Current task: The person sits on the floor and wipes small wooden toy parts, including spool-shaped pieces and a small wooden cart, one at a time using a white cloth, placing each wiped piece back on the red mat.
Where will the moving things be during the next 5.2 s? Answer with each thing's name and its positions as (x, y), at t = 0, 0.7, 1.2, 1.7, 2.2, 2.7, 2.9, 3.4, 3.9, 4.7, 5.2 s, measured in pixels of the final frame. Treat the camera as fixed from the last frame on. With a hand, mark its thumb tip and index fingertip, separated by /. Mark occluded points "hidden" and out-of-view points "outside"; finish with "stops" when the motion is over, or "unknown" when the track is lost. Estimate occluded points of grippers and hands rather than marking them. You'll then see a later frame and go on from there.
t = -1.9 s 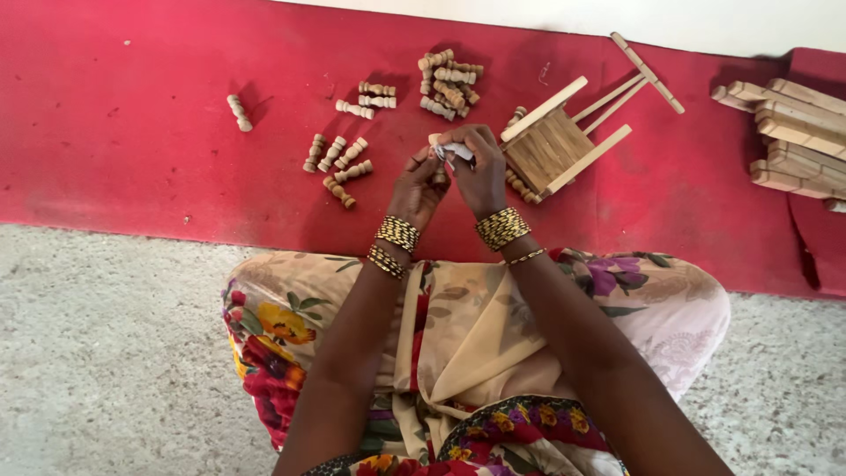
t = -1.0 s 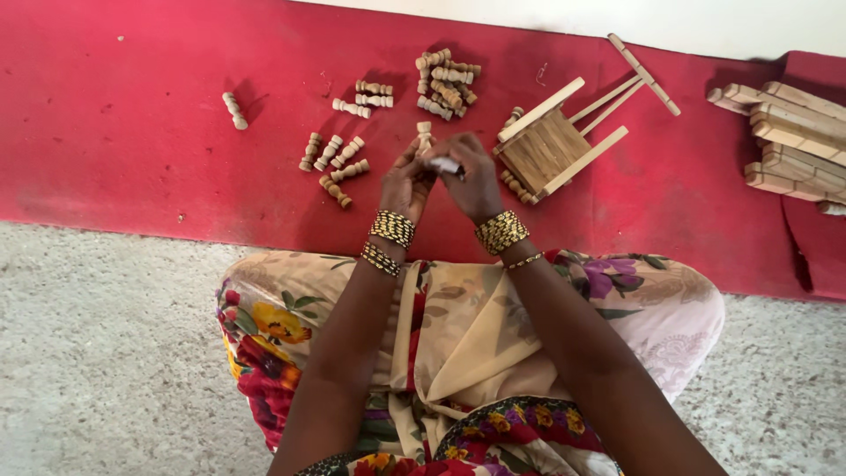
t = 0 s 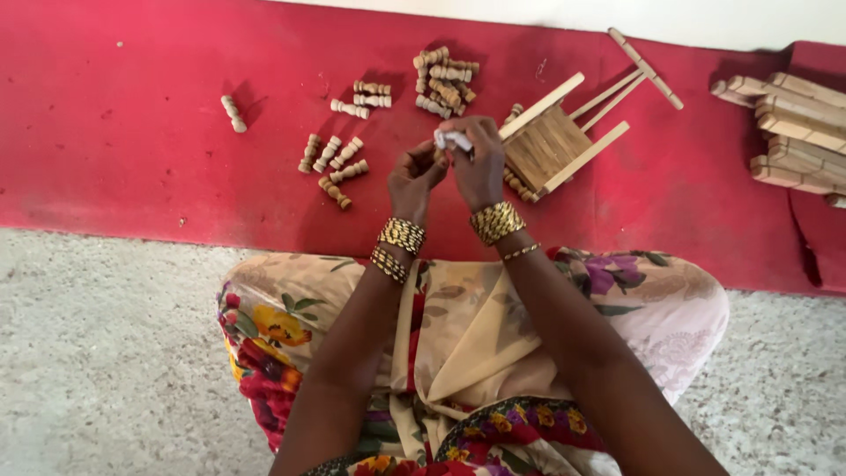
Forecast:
small folded white cloth: (453, 140) (449, 147) (442, 148) (445, 151) (433, 161) (429, 167) (439, 157) (444, 153) (454, 140) (443, 154) (451, 141)
turned wooden spool piece: (442, 153) (432, 148) (427, 151) (437, 163) (414, 148) (409, 149) (426, 144) (428, 152) (440, 160) (428, 150) (434, 149)
left hand: (440, 162)/(432, 145) (431, 161)/(432, 151) (419, 153)/(424, 148) (429, 162)/(435, 154) (405, 146)/(411, 148) (405, 147)/(409, 142) (412, 152)/(417, 141) (420, 155)/(427, 155) (436, 158)/(441, 156) (422, 158)/(425, 153) (432, 158)/(427, 157)
right hand: (450, 141)/(447, 128) (443, 144)/(440, 133) (441, 148)/(436, 137) (440, 143)/(438, 137) (428, 164)/(424, 150) (423, 172)/(419, 157) (429, 162)/(429, 146) (434, 153)/(436, 140) (448, 140)/(446, 129) (436, 152)/(433, 142) (445, 137)/(441, 127)

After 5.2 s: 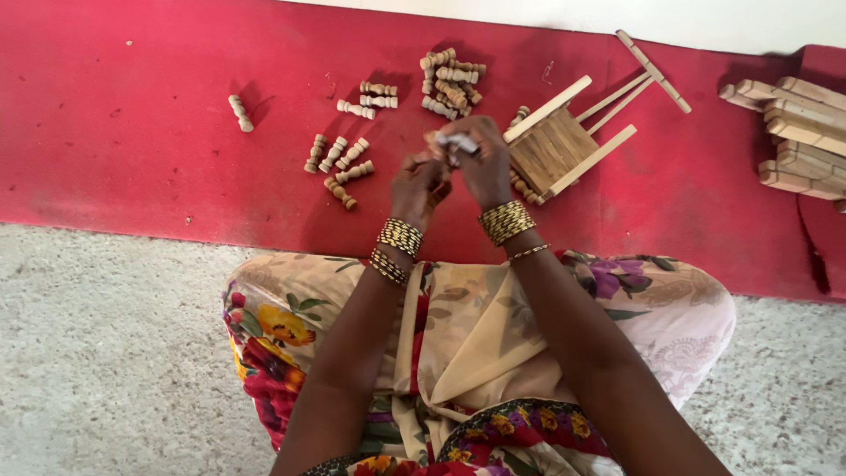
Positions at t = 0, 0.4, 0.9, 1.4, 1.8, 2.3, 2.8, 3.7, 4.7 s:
small folded white cloth: (457, 143) (441, 157) (460, 142) (456, 141) (447, 156) (440, 164) (442, 165) (457, 158) (458, 143)
turned wooden spool piece: (440, 151) (429, 152) (441, 144) (441, 149) (426, 149) (420, 154) (418, 151) (437, 176) (441, 151)
left hand: (438, 160)/(433, 158) (422, 152)/(429, 148) (440, 159)/(436, 146) (437, 154)/(438, 145) (424, 153)/(429, 141) (414, 153)/(421, 149) (412, 148)/(417, 144) (434, 161)/(439, 164) (431, 153)/(444, 156)
right hand: (451, 139)/(447, 129) (435, 156)/(433, 145) (451, 139)/(453, 129) (451, 141)/(450, 128) (437, 162)/(437, 147) (432, 171)/(429, 158) (432, 171)/(429, 160) (442, 159)/(436, 143) (447, 146)/(460, 132)

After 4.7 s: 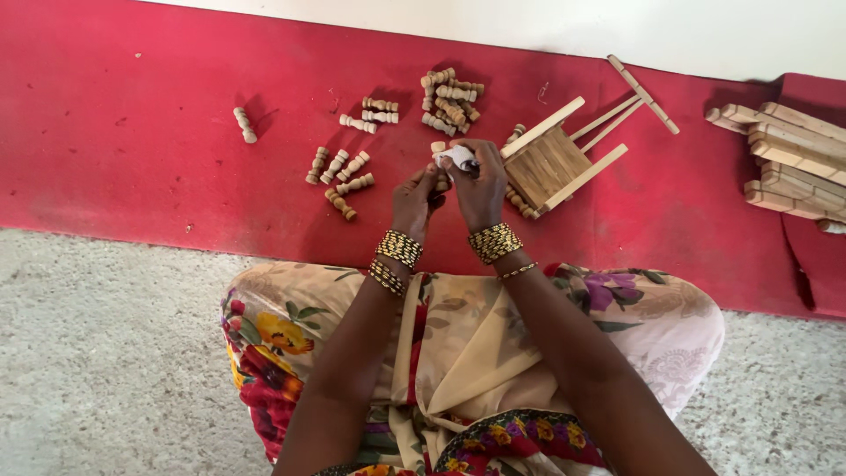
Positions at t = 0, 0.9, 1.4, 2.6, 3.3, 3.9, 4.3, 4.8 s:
small folded white cloth: (457, 157) (429, 181) (442, 172) (441, 174) (439, 172) (443, 183) (462, 160) (457, 161)
turned wooden spool piece: (440, 165) (417, 163) (430, 176) (424, 167) (427, 179) (422, 173) (445, 169) (440, 170)
left hand: (430, 167)/(443, 171) (405, 169)/(421, 163) (422, 170)/(434, 171) (417, 173)/(423, 165) (423, 170)/(434, 164) (422, 167)/(430, 164) (441, 179)/(442, 170) (434, 173)/(429, 164)
right hand: (447, 161)/(459, 148) (436, 186)/(426, 165) (442, 175)/(439, 155) (430, 184)/(436, 161) (442, 174)/(437, 155) (439, 183)/(430, 165) (455, 162)/(457, 146) (448, 163)/(455, 144)

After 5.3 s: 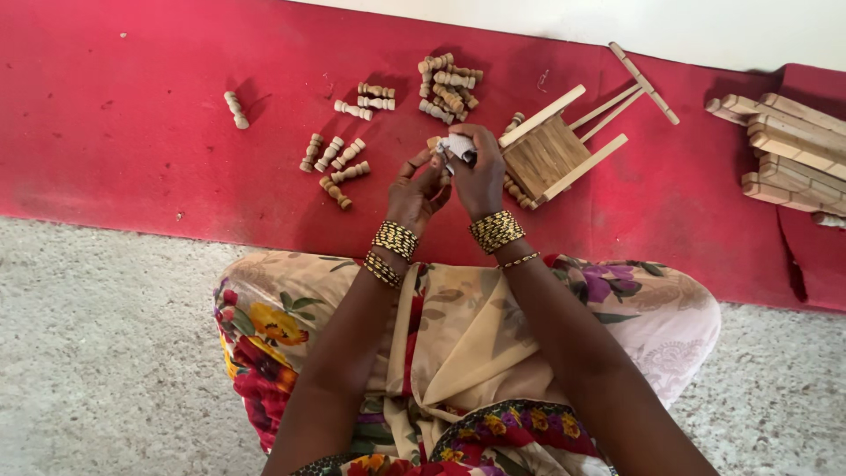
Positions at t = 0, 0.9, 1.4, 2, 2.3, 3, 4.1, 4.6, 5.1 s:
small folded white cloth: (457, 148) (444, 160) (438, 164) (441, 160) (461, 141) (456, 148) (473, 134) (469, 135) (455, 152)
turned wooden spool piece: (440, 159) (422, 156) (415, 153) (418, 155) (446, 166) (437, 149) (457, 163) (441, 154) (441, 153)
left hand: (435, 166)/(430, 156) (414, 154)/(421, 158) (411, 157)/(417, 154) (413, 158)/(423, 153) (442, 166)/(445, 167) (430, 159)/(441, 150) (451, 171)/(448, 158) (436, 166)/(443, 160) (432, 165)/(440, 158)
right hand: (446, 151)/(457, 131) (435, 166)/(440, 146) (424, 169)/(433, 150) (430, 167)/(441, 148) (450, 142)/(458, 124) (446, 149)/(454, 132) (458, 135)/(461, 133) (460, 136)/(471, 121) (447, 158)/(455, 134)

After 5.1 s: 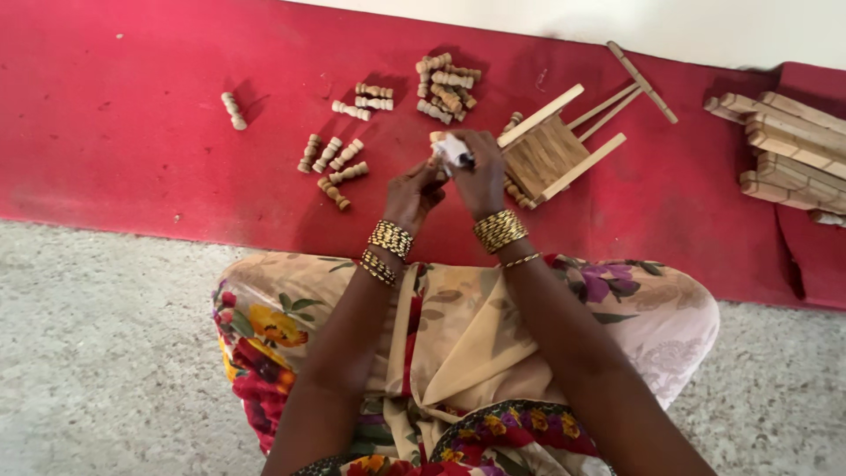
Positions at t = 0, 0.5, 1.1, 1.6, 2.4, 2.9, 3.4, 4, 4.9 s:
small folded white cloth: (453, 152) (445, 153) (457, 147) (470, 138) (358, 151) (368, 151) (466, 141) (450, 168) (449, 152)
turned wooden spool piece: (439, 153) (434, 155) (438, 154) (444, 147) (386, 83) stops
turned wooden spool piece: (348, 172) (348, 172) (348, 172) (348, 172) (345, 172) (353, 159) (448, 163) (431, 158) (429, 160)
left hand: (431, 166)/(439, 158) (429, 162)/(429, 147) (433, 162)/(436, 146) (441, 159)/(430, 131) (352, 169)/(347, 153) (350, 164)/(351, 156) (440, 166)/(451, 170) (422, 165)/(435, 167) (417, 159)/(434, 157)
right hand: (445, 158)/(453, 135) (434, 158)/(444, 135) (449, 144)/(458, 129) (443, 139)/(450, 136) (335, 157)/(339, 126) (342, 151)/(357, 122) (461, 144)/(467, 120) (440, 169)/(439, 159) (446, 159)/(442, 138)

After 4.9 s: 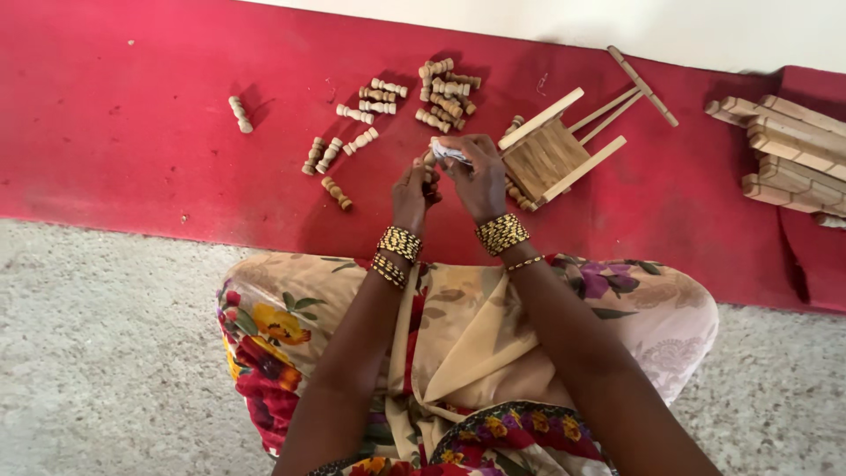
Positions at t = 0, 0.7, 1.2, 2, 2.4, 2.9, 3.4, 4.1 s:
small folded white cloth: (451, 153) (443, 164) (445, 158) (436, 170) (466, 145) (431, 171) (430, 174) (456, 150)
left hand: (419, 161)/(436, 159) (436, 169)/(432, 163) (424, 166)/(425, 156) (436, 172)/(420, 153) (447, 172)/(431, 154) (434, 174)/(424, 168) (433, 173)/(424, 167) (442, 174)/(438, 163)
right hand: (447, 160)/(443, 140) (442, 171)/(432, 159) (435, 168)/(430, 152) (434, 174)/(427, 165) (464, 148)/(466, 132) (428, 176)/(422, 165) (427, 180)/(422, 167) (452, 149)/(450, 131)

